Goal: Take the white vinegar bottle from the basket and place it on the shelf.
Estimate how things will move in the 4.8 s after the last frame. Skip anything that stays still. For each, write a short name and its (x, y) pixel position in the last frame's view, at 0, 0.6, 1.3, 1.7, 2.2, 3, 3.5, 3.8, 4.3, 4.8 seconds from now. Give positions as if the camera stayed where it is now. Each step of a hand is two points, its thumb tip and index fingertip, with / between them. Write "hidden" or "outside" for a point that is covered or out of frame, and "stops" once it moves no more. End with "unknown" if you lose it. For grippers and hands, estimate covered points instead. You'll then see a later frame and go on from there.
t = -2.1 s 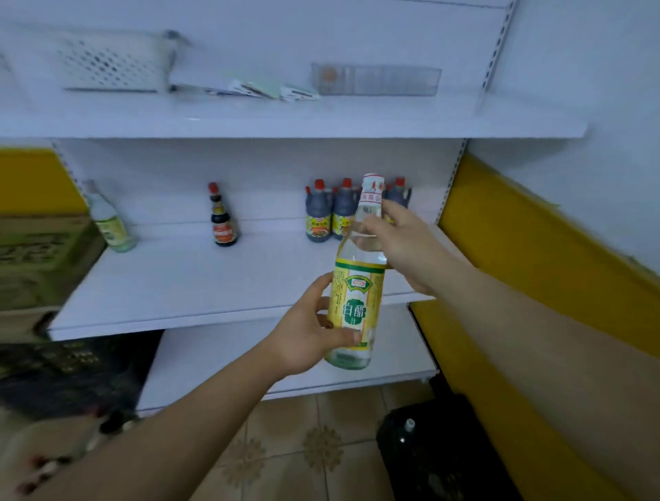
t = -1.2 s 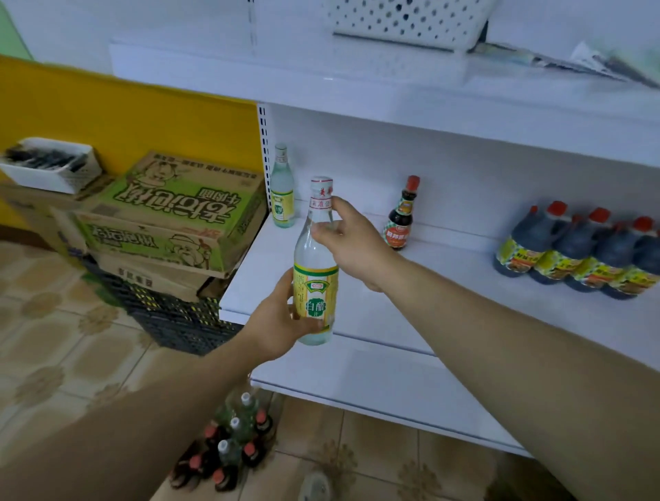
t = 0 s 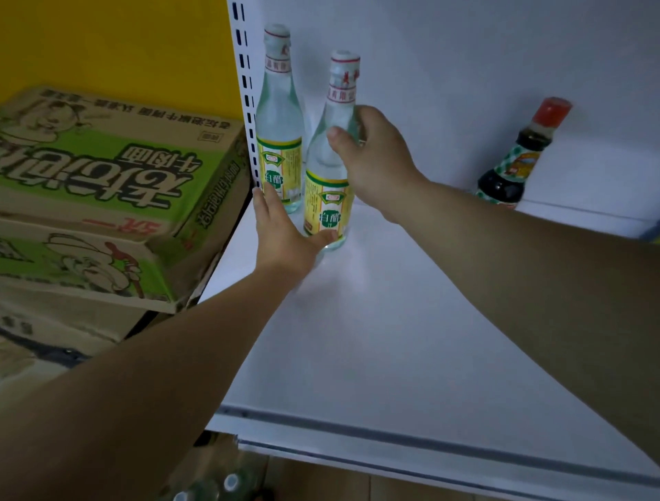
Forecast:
clear white vinegar bottle with yellow-green label: (332, 160) (325, 135) (327, 130) (329, 142) stops
left hand: (335, 228)/(268, 179) (323, 203)/(257, 162) (323, 196)/(253, 160) (324, 257)/(283, 202) unknown
right hand: (332, 125)/(335, 117) (325, 101)/(333, 90) (324, 101)/(331, 95) (345, 144)/(378, 140) unknown

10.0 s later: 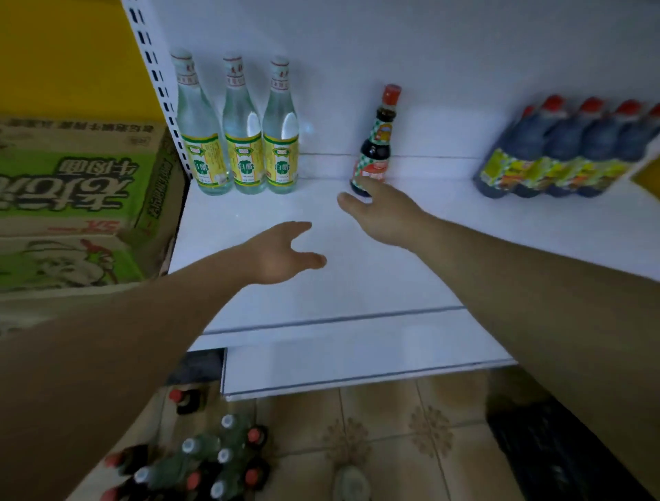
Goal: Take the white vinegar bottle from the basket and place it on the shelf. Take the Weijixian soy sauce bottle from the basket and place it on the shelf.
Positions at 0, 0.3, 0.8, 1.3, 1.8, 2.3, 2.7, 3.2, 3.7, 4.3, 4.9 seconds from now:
left hand: (327, 254)/(309, 216) (520, 392)/(495, 294) unknown
right hand: (337, 190)/(356, 173) (564, 318)/(578, 276) unknown

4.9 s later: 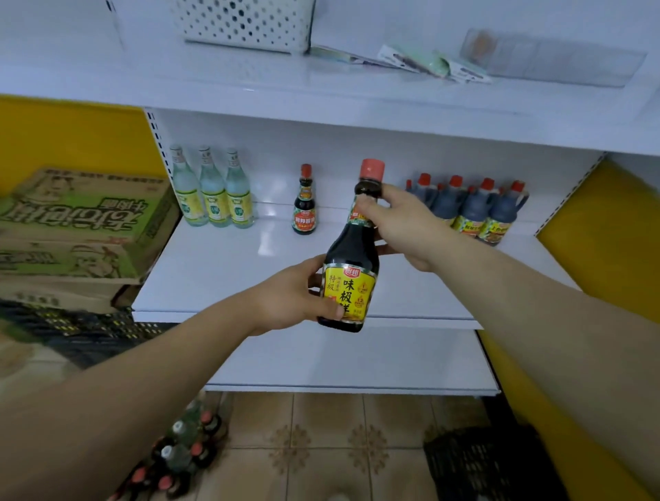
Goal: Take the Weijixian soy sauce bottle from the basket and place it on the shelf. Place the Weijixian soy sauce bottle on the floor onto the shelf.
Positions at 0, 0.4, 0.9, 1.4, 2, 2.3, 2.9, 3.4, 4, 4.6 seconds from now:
dark soy sauce bottle with red cap and yellow label: (354, 253) (339, 243) (271, 256) (297, 259) (350, 237) (353, 231) (355, 212) stops
left hand: (344, 313)/(346, 265) (335, 296)/(329, 256) (262, 307)/(264, 264) (288, 303)/(288, 260) (345, 271)/(337, 236) (347, 263)/(341, 229) (351, 243)/(340, 211) (354, 231)/(344, 211) (341, 247)/(330, 227) (164, 399)/(161, 354)
right hand: (356, 196)/(354, 189) (338, 199)/(338, 192) (265, 214)/(267, 208) (292, 226)/(295, 219) (348, 220)/(349, 211) (353, 215)/(354, 204) (356, 212)/(356, 197) (357, 203)/(358, 193) (352, 222)/(357, 216) (213, 328)/(236, 303)

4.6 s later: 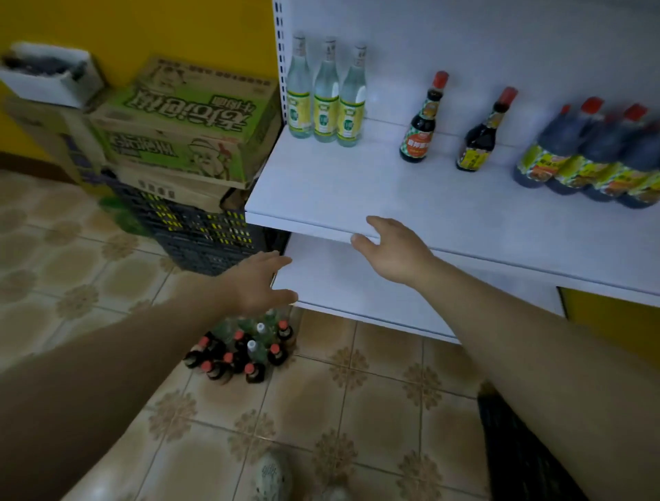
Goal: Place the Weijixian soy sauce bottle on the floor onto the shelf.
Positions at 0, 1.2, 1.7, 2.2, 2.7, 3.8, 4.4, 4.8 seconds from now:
dark soy sauce bottle with red cap and yellow label: (254, 372) (254, 372) (250, 375) (201, 359) (96, 265) (465, 142) (468, 150) (452, 153)
left hand: (300, 294)/(290, 253) (236, 392)/(232, 370) (250, 388)/(248, 366) (198, 393)/(208, 347) (66, 327)/(68, 245) (421, 244)/(450, 173) (448, 210)/(459, 163) (427, 202)/(434, 158)
right hand: (353, 234)/(368, 215) (237, 367)/(248, 356) (242, 376)/(245, 366) (187, 330)/(194, 329) (62, 194)/(87, 177) outside (480, 80)/(496, 70) (463, 101)/(467, 92)

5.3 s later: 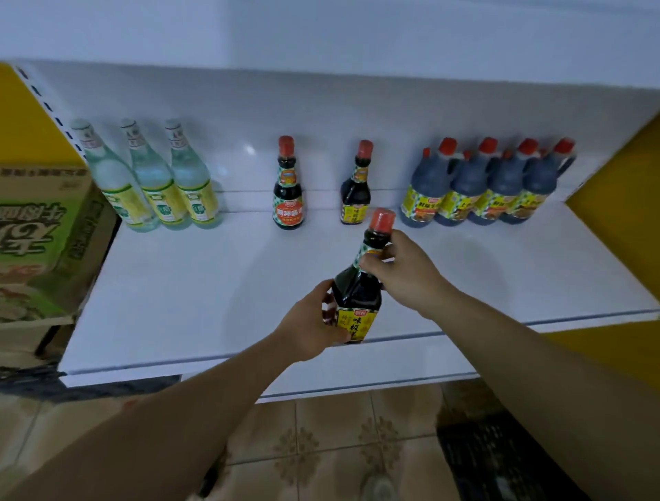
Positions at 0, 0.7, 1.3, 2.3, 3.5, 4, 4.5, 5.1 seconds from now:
dark soy sauce bottle with red cap and yellow label: (357, 188) (357, 188) (357, 188) (343, 181) (349, 188) (349, 188) (349, 188) hidden
dark soy sauce bottle with red cap and yellow label: (360, 283) (393, 232) (388, 199) (379, 188) (378, 193) (378, 193) hidden hidden
left hand: (348, 336)/(342, 281) (383, 266)/(374, 234) (375, 229)/(334, 196) (359, 216)/(332, 190) outside/(277, 387) outside outside outside
right hand: (358, 254)/(365, 243) (393, 214)/(397, 199) (388, 178)/(392, 163) (377, 168)/(383, 150) (326, 410)/(346, 313) outside outside outside/(179, 489)

